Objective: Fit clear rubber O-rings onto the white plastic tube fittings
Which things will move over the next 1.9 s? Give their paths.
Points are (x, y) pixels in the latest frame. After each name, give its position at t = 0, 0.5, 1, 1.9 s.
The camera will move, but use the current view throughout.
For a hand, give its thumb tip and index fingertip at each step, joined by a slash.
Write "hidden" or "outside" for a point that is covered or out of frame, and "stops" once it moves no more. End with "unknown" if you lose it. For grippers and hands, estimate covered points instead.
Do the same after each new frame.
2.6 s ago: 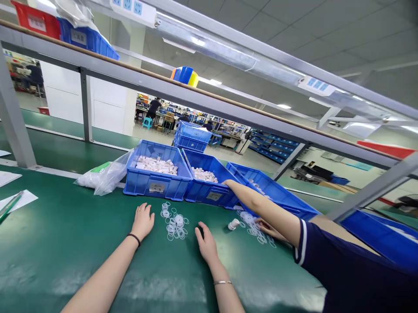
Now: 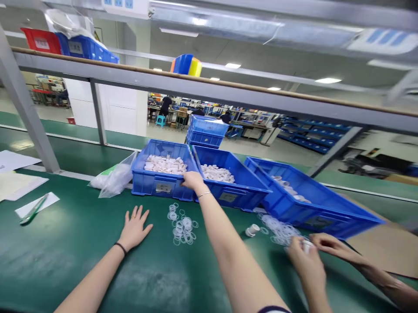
left hand: (151, 224)/(148, 211) (162, 179)/(162, 169) (163, 172)/(159, 172) (162, 186)/(158, 186)

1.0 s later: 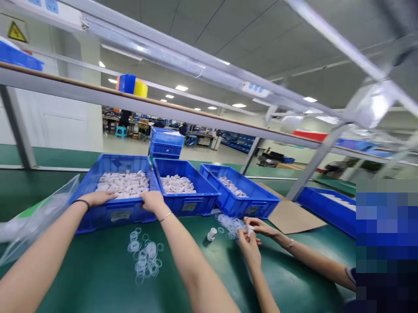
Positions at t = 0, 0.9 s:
blue plastic bin of tube fittings: (119, 192) (124, 182)
left hand: (118, 195)/(114, 195) (116, 213)/(112, 213)
right hand: (143, 205)/(144, 200) (149, 221)/(145, 219)

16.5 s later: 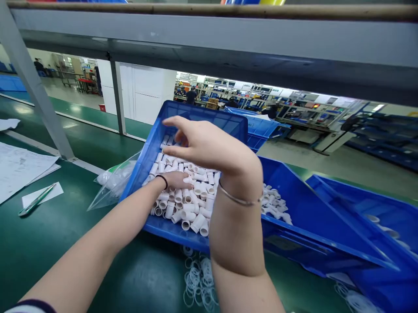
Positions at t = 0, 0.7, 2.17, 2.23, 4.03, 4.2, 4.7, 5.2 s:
left hand: (194, 187)/(188, 178) (183, 164)/(181, 160) unknown
right hand: (165, 151)/(163, 127) (186, 163)/(190, 161) (183, 161)/(184, 174) (184, 162)/(187, 176) (199, 151)/(197, 160) (196, 153)/(195, 163) (191, 156)/(187, 167) (190, 157)/(188, 170)

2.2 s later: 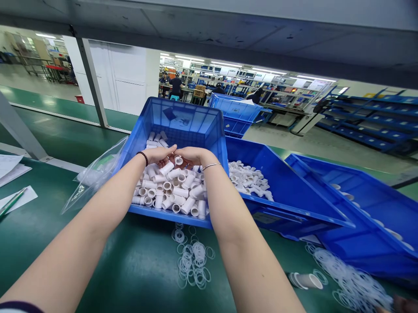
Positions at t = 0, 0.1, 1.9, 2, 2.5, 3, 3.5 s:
right hand: (169, 150)/(171, 164) (170, 151)/(174, 166) (186, 139)/(185, 149) (183, 141)/(183, 152) (178, 145)/(175, 157) (177, 146)/(176, 160) (175, 150)/(176, 159)

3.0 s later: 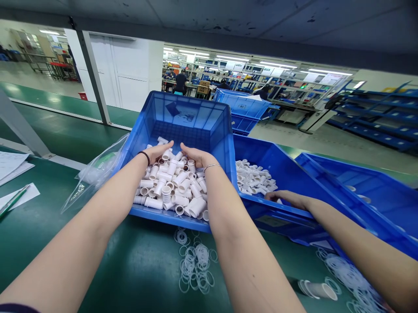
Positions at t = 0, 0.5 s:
left hand: (175, 141)/(172, 157) (174, 131)/(173, 154)

